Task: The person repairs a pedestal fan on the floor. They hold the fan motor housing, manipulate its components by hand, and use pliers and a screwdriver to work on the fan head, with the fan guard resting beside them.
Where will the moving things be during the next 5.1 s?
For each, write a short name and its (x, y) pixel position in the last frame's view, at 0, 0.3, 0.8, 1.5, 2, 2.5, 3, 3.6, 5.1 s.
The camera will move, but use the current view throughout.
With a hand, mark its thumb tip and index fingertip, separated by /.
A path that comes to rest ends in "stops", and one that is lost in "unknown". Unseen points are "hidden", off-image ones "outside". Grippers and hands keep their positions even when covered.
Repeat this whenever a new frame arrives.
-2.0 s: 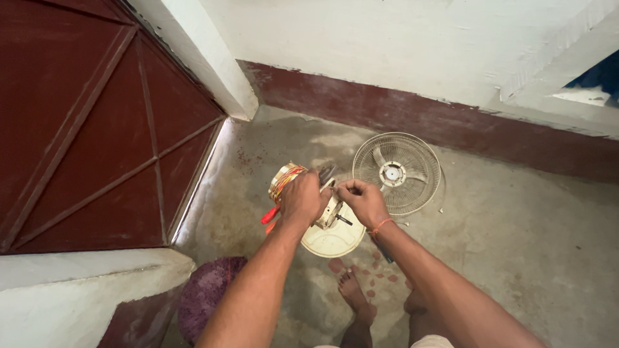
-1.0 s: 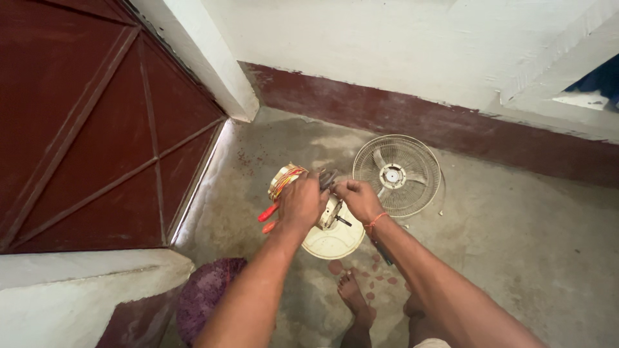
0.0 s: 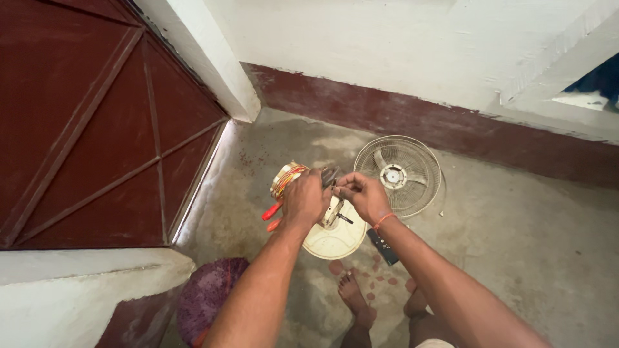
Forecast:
right hand: (337, 191)/(338, 185) (342, 190)/(338, 184) (343, 189)/(338, 185) (339, 191)/(340, 186) (340, 191)/(345, 185) (340, 189)/(342, 185) (341, 185)/(342, 188) (339, 192)/(343, 186) (356, 203)/(342, 184)

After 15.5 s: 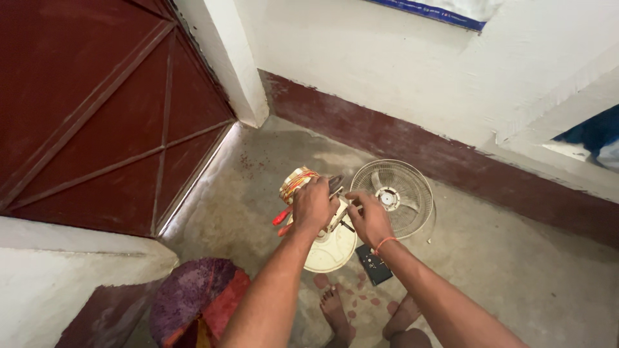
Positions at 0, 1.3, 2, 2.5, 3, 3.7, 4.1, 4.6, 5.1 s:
right hand: (349, 207)/(349, 195) (345, 193)/(348, 195) (358, 210)/(346, 191) (352, 212)/(348, 195) (342, 199)/(346, 196) (358, 211)/(346, 192) (344, 200)/(345, 194) (347, 192)/(348, 193) (340, 198)/(345, 195)

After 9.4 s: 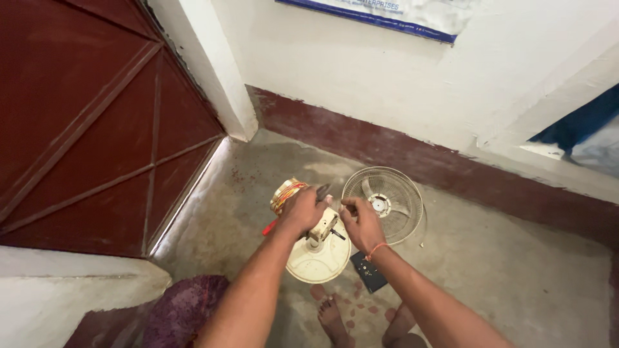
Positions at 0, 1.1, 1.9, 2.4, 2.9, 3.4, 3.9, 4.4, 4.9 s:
red-handled pliers: (297, 210) (366, 231) (346, 225) (340, 232) (360, 228) (355, 227) stops
left hand: (328, 200)/(317, 193) (304, 240)/(291, 223) (304, 241)/(306, 201) (315, 214)/(310, 199) (318, 211)/(314, 199) stops
right hand: (342, 209)/(346, 201) (360, 252)/(360, 246) (334, 236)/(338, 233) (330, 238)/(333, 234) (366, 244)/(359, 243) (366, 247)/(357, 243) (372, 250)/(358, 236) (364, 258)/(359, 234) (361, 256)/(357, 230)

